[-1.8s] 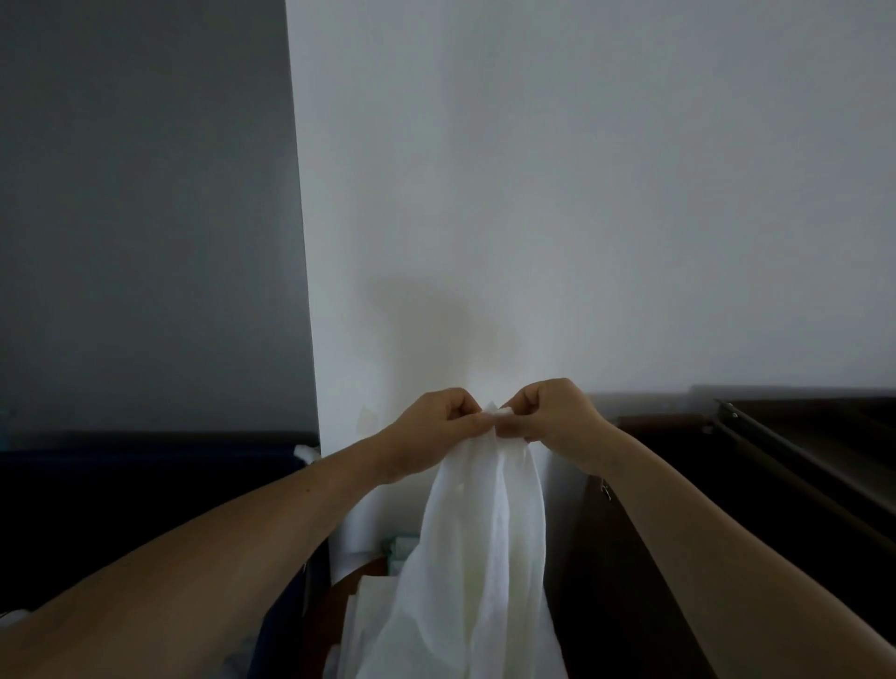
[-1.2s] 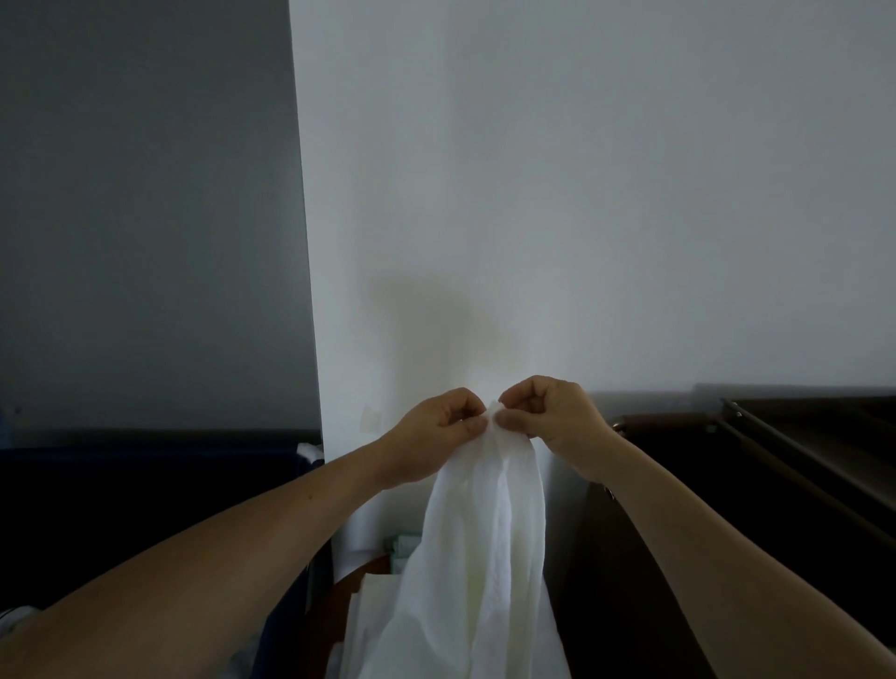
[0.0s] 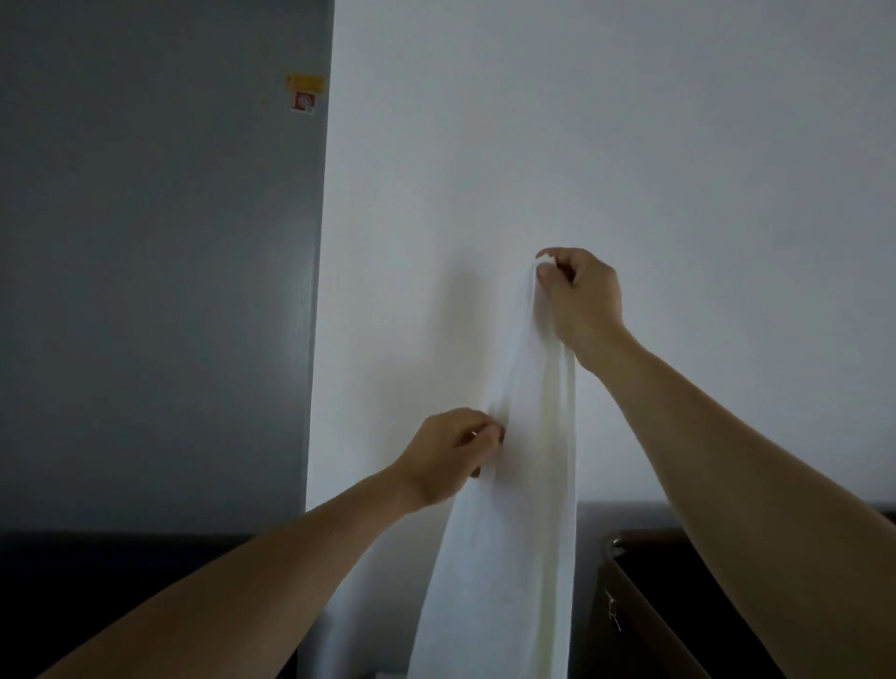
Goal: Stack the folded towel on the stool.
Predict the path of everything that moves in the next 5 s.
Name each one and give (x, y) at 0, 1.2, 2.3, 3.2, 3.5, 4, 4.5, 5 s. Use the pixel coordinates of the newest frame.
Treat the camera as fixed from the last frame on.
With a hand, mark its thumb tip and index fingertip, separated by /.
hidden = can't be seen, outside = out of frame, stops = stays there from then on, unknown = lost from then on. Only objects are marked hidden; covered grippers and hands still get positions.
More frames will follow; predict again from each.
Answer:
white towel: (511, 532) (496, 565) (492, 565) (521, 594) (530, 552) (536, 547) (508, 547) (508, 608)
left hand: (494, 431)/(493, 450) (433, 497)/(429, 507) (380, 485)/(381, 511) (500, 441)/(502, 460) (469, 447)/(458, 474) (395, 462)/(382, 482) (363, 418)/(370, 437) (426, 447)/(421, 456)
right hand: (549, 265)/(536, 257) (599, 302)/(590, 291) (634, 317)/(622, 307) (529, 413)/(520, 412) (583, 344)/(573, 344) (625, 347)/(610, 351) (625, 373)/(618, 396) (574, 428)/(569, 446)

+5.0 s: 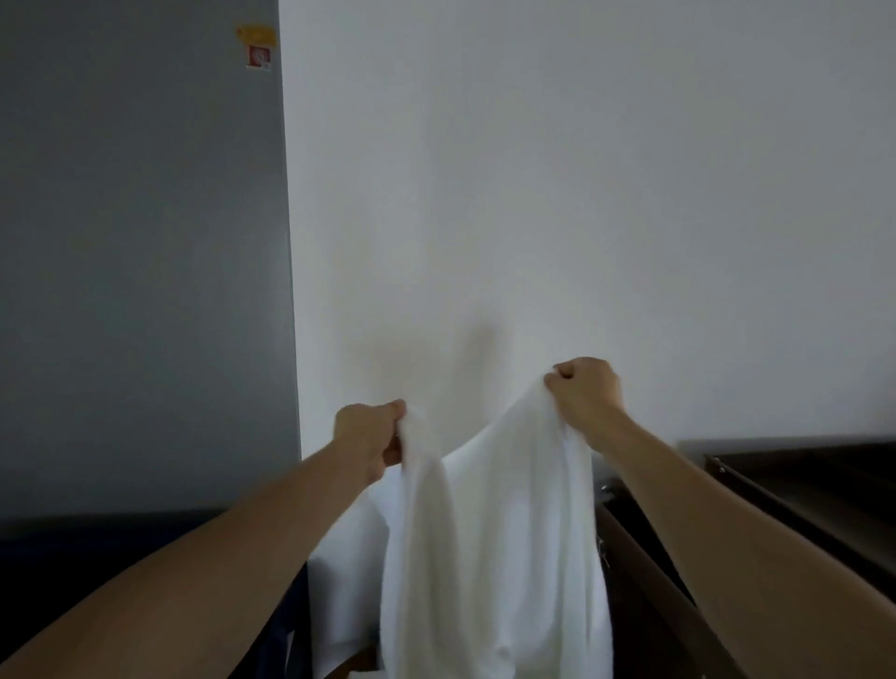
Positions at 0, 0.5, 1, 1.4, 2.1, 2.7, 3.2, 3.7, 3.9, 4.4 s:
white towel: (493, 553) (479, 576) (479, 582) (473, 519) (459, 464) (419, 483) (438, 494) (438, 483) (436, 453) (455, 473)
left hand: (407, 408)/(404, 417) (457, 422)/(476, 429) (491, 421)/(474, 431) (475, 351)/(487, 355) (404, 245)/(397, 237) (372, 272)/(363, 270) (340, 300)/(333, 301) (314, 291)/(309, 297) (301, 241)/(291, 248) (304, 258)/(296, 262)
right hand: (553, 379)/(547, 397) (483, 412)/(479, 414) (495, 403)/(467, 403) (480, 452)/(442, 419) (527, 403)/(537, 373) (560, 453)/(541, 430) (572, 395)/(598, 397) (585, 317)/(589, 335) (595, 251)/(588, 260) (615, 256)/(609, 268)

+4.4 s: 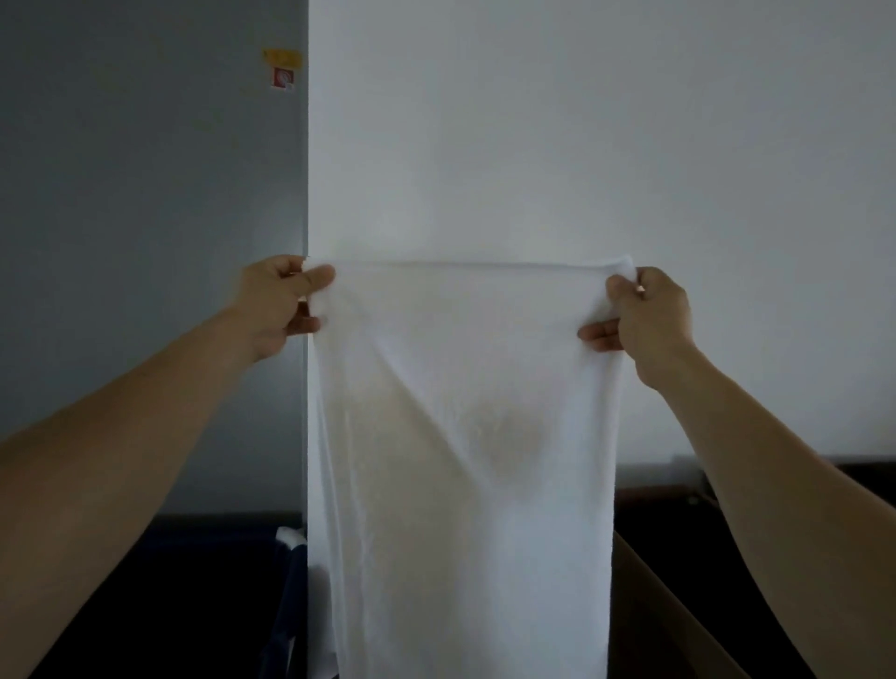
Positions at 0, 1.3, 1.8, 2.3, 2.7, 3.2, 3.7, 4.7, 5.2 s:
white towel: (469, 476) (496, 420) outside outside outside outside outside outside outside
left hand: (332, 270)/(325, 273) (348, 261)/(344, 266) (304, 472)/(302, 474) outside outside (352, 667)/(348, 671) outside outside outside
right hand: (621, 277)/(616, 288) (606, 280)/(605, 289) (648, 458)/(645, 468) outside outside (608, 661)/outside (533, 671)/outside outside outside

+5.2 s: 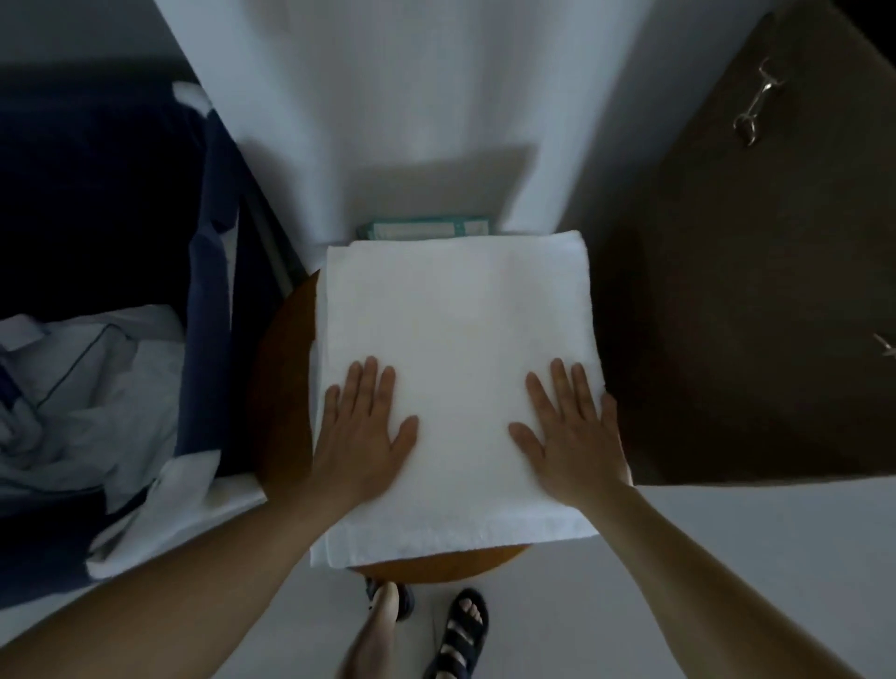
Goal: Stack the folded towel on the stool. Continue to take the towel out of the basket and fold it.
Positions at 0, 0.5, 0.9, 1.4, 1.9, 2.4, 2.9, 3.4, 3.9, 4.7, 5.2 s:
white towel: (459, 392) (460, 383) (458, 379) (459, 380) (458, 379) (477, 352) stops
white towel: (126, 413) (126, 413) (126, 413) (126, 413) (126, 413) (126, 413) (126, 413) (126, 413) (126, 413) outside outside
left hand: (410, 416)/(383, 365) (339, 474)/(298, 485) (352, 480)/(344, 478) (349, 533)/(345, 523) (359, 498)/(309, 471) (413, 487)/(378, 432) (160, 342)/(116, 292) outside (93, 394)/(87, 382) (30, 316)/outside outside
right hand: (519, 420)/(537, 371) (583, 441)/(617, 451) (571, 454)/(594, 444) (583, 470)/(607, 453) (566, 462)/(611, 392) (529, 470)/(549, 411) (242, 352)/(267, 275) (83, 370)/(101, 303) (177, 434)/(185, 378) (5, 235)/(21, 227) unknown

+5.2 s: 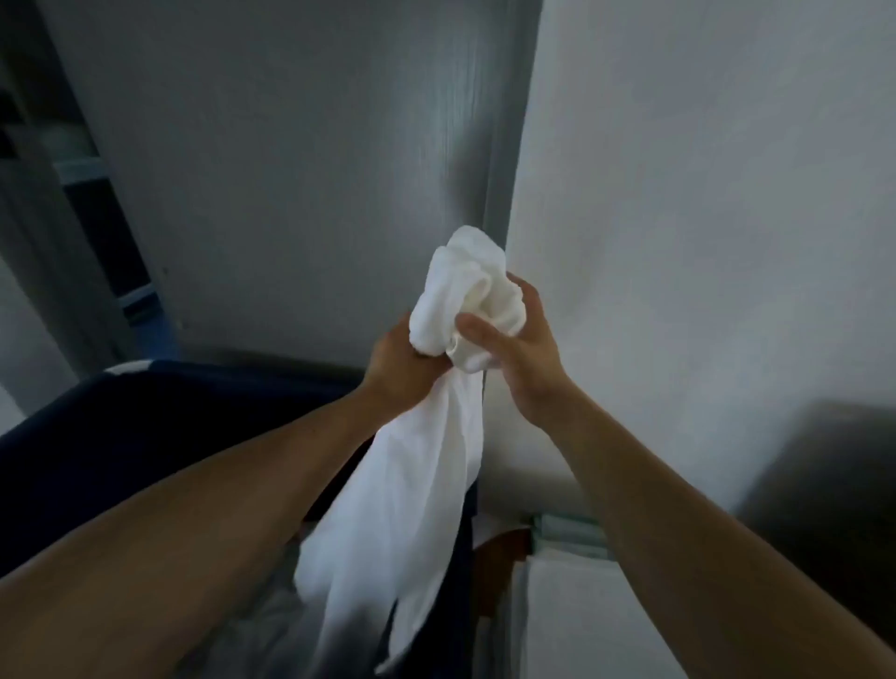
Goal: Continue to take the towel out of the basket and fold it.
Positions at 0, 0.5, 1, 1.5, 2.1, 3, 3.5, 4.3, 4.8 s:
white towel: (413, 469) (629, 416) (860, 464) outside outside outside (862, 675) outside outside
left hand: (466, 347)/(448, 324) (662, 187)/(639, 174) (881, 50)/(758, 71) outside (839, 670)/(798, 558) (788, 367)/(746, 385) (671, 329)/(662, 364) (735, 397)/(732, 422) (881, 392)/(855, 413)
right hand: (456, 319)/(467, 282) (612, 414)/(622, 402) outside outside outside outside outside outside (874, 432)/(889, 441)

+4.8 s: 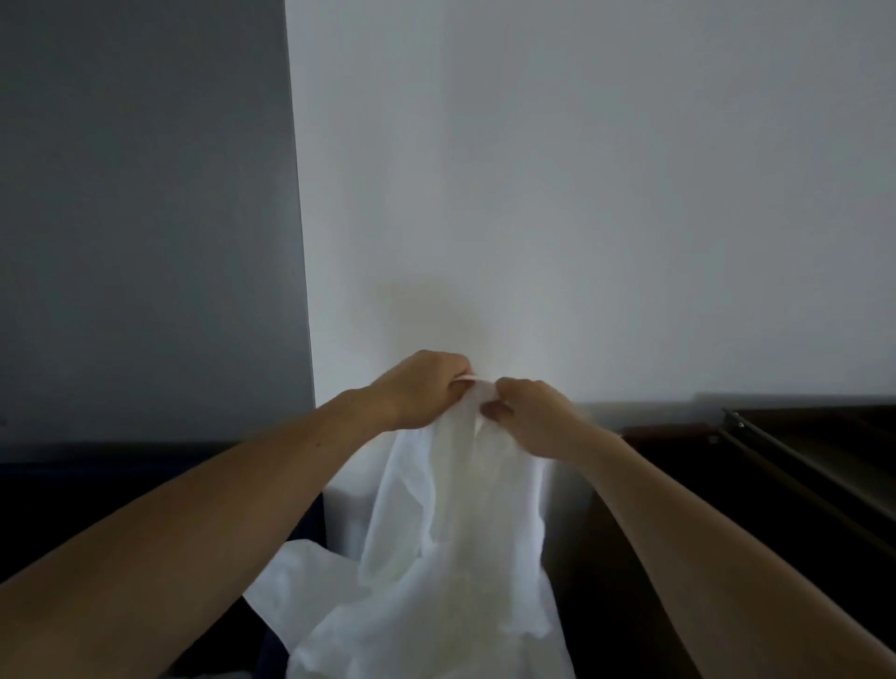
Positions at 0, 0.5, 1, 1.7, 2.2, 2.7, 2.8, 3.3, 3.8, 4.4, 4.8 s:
white towel: (448, 560) (452, 549) (447, 592) (449, 564) (466, 532) (485, 547) (497, 530) (476, 567) (474, 520) (429, 544) (453, 524)
left hand: (466, 376)/(461, 392) (397, 394)/(387, 407) (487, 395)/(472, 395) (450, 403)/(451, 422) (416, 419)/(405, 442) (455, 433)/(446, 449) (437, 453)/(429, 468) (448, 432)/(439, 438) (410, 397)/(415, 413) (461, 379)/(442, 397) (429, 456)/(432, 461)
right hand: (483, 403)/(497, 408) (556, 369)/(559, 381) (444, 438)/(447, 433) (470, 385)/(479, 384) (562, 317)/(560, 320) (529, 342)/(537, 360) (574, 309)/(573, 325) (479, 395)/(501, 409) (563, 305)/(589, 336) (461, 410)/(446, 386) (527, 294)/(560, 322)

